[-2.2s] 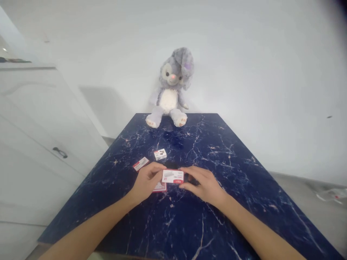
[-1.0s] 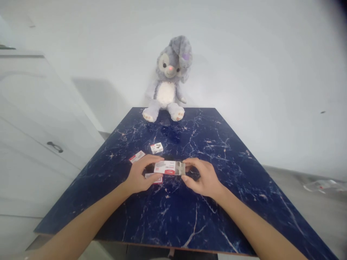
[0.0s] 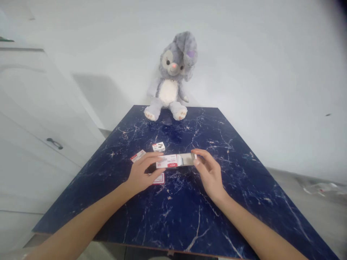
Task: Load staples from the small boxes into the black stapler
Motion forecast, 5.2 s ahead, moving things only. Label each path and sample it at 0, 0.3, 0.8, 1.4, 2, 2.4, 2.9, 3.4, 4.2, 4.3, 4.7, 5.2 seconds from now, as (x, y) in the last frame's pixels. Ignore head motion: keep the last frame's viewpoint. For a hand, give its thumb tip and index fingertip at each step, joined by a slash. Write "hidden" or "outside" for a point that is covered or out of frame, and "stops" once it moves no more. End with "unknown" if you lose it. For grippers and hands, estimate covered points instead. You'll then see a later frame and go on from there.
red and white staple box: (172, 161) (174, 162) (170, 165) (174, 181) stops
white staple box with red-framed label: (159, 179) (159, 179) (159, 179) (158, 180) (156, 181) (170, 165) (170, 173) (158, 192) stops
red and white staple box: (138, 156) (138, 156) (138, 156) (138, 156) (138, 156) (138, 156) (138, 156) (138, 154) (166, 170) (162, 165) stops
left hand: (162, 168)/(162, 160) (166, 172)/(164, 165) (166, 173)/(165, 166) (171, 193)/(174, 175) (154, 163)/(158, 162) (152, 157)/(159, 154) (163, 173)/(166, 170) (141, 158)/(140, 151) (160, 167)/(163, 165) (157, 161)/(160, 161) (156, 159)/(159, 159) (155, 159)/(159, 157)
right hand: (195, 161)/(195, 153) (192, 157)/(192, 154) (185, 161)/(179, 160) (184, 168)/(185, 169) (166, 187)/(166, 183) (180, 174)/(183, 171) (175, 181)/(175, 166) (166, 197)/(161, 183) (174, 178)/(173, 163) (175, 176)/(175, 162) (180, 175)/(176, 166) (183, 170)/(181, 169)

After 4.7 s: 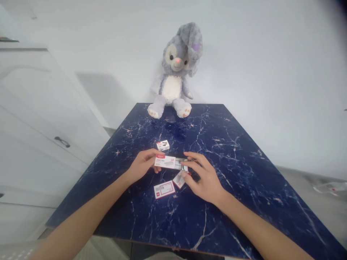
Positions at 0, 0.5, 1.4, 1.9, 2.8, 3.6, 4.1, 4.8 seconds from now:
red and white staple box: (169, 162) (168, 163) (172, 167) (171, 165) (175, 161) (175, 166) (183, 180) (180, 181)
silver strip of staples: hidden hidden hidden (186, 164) (194, 159) (190, 163) (201, 152) (200, 153)
left hand: (162, 157)/(164, 156) (160, 156)/(164, 155) (162, 161)/(168, 159) (158, 160)/(167, 159) (163, 162)/(169, 154) (171, 173)/(172, 161) (179, 186)/(182, 177) (163, 170)/(167, 154)
right hand: (186, 173)/(182, 164) (189, 168)/(186, 167) (190, 171)/(184, 168) (189, 165)/(191, 166) (190, 160)/(186, 156) (189, 164)/(184, 158) (198, 153)/(198, 152) (198, 155)/(201, 145)

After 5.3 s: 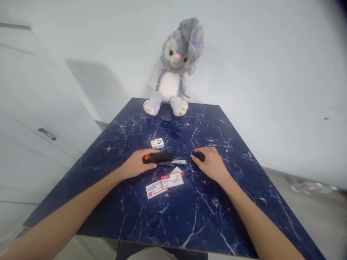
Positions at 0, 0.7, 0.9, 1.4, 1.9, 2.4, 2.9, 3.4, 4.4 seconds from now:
silver strip of staples: (193, 156) (183, 165) (181, 165) (181, 167) (181, 168) (181, 167) (182, 167) (182, 167) hidden
right hand: (194, 157)/(194, 154) (185, 166)/(185, 165) (184, 167)/(183, 167) stops

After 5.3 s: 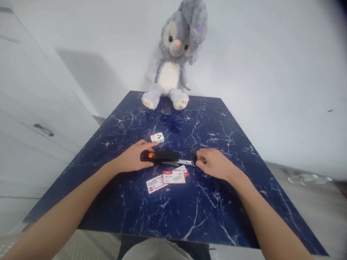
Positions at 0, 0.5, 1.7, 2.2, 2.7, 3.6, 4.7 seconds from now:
black stapler with orange button: (163, 157) (161, 157) (167, 159) (166, 151) stops
left hand: (151, 163)/(158, 144) (149, 165)/(155, 153) (153, 161)/(150, 155) (154, 158)/(152, 152) (154, 158)/(152, 152) (152, 161)/(153, 153) (152, 161)/(155, 154)
right hand: (200, 161)/(204, 165) (196, 159)/(208, 162) (194, 159)/(190, 160) (193, 155)/(198, 160) (186, 160)/(195, 161) (193, 151)/(194, 157) (184, 160)/(191, 161)

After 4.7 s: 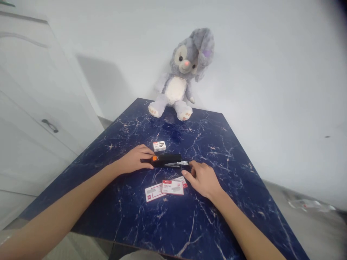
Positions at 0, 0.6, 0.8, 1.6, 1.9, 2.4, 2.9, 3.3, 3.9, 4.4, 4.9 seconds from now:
black stapler with orange button: (167, 160) (167, 160) (168, 159) (167, 160) (169, 159) (170, 161) (169, 159) (169, 159) (170, 160) (176, 160) (178, 160)
left hand: (153, 167)/(157, 161) (153, 166)/(155, 160) (154, 168)/(156, 161) (154, 166)/(158, 161) (155, 166)/(158, 162) (155, 166)/(158, 162) (155, 166)/(158, 162) (155, 166)/(158, 162) (158, 171)/(157, 166) (167, 188)/(173, 177) (171, 194)/(170, 180)
right hand: (184, 170)/(192, 172) (188, 167)/(192, 170) (189, 165)/(192, 169) (193, 167)/(192, 171) (192, 169)/(190, 171) (190, 170)/(188, 172) (188, 170)/(184, 168) (187, 170)/(182, 167) (188, 166)/(182, 162) (186, 164)/(182, 156) (187, 169)/(187, 175)

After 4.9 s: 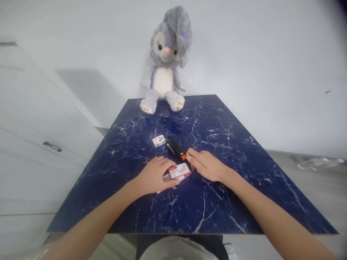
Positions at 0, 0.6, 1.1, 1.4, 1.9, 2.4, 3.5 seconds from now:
white staple box with red-framed label: (162, 185) (162, 185) (167, 199) (168, 179) (172, 170) (175, 159) (161, 169)
red and white staple box: (179, 170) (175, 178) (177, 171) stops
left hand: (178, 183)/(175, 170) (178, 189)/(174, 179) (165, 216)/(170, 185) (169, 192)/(170, 179) (173, 182)/(170, 166) (174, 169)/(176, 159) (165, 180)/(164, 162)
right hand: (188, 157)/(190, 162) (184, 181)/(178, 176) (184, 159)/(183, 148) (182, 160)/(180, 150) (183, 163)/(180, 150) (185, 162)/(179, 151) (185, 158)/(181, 152)

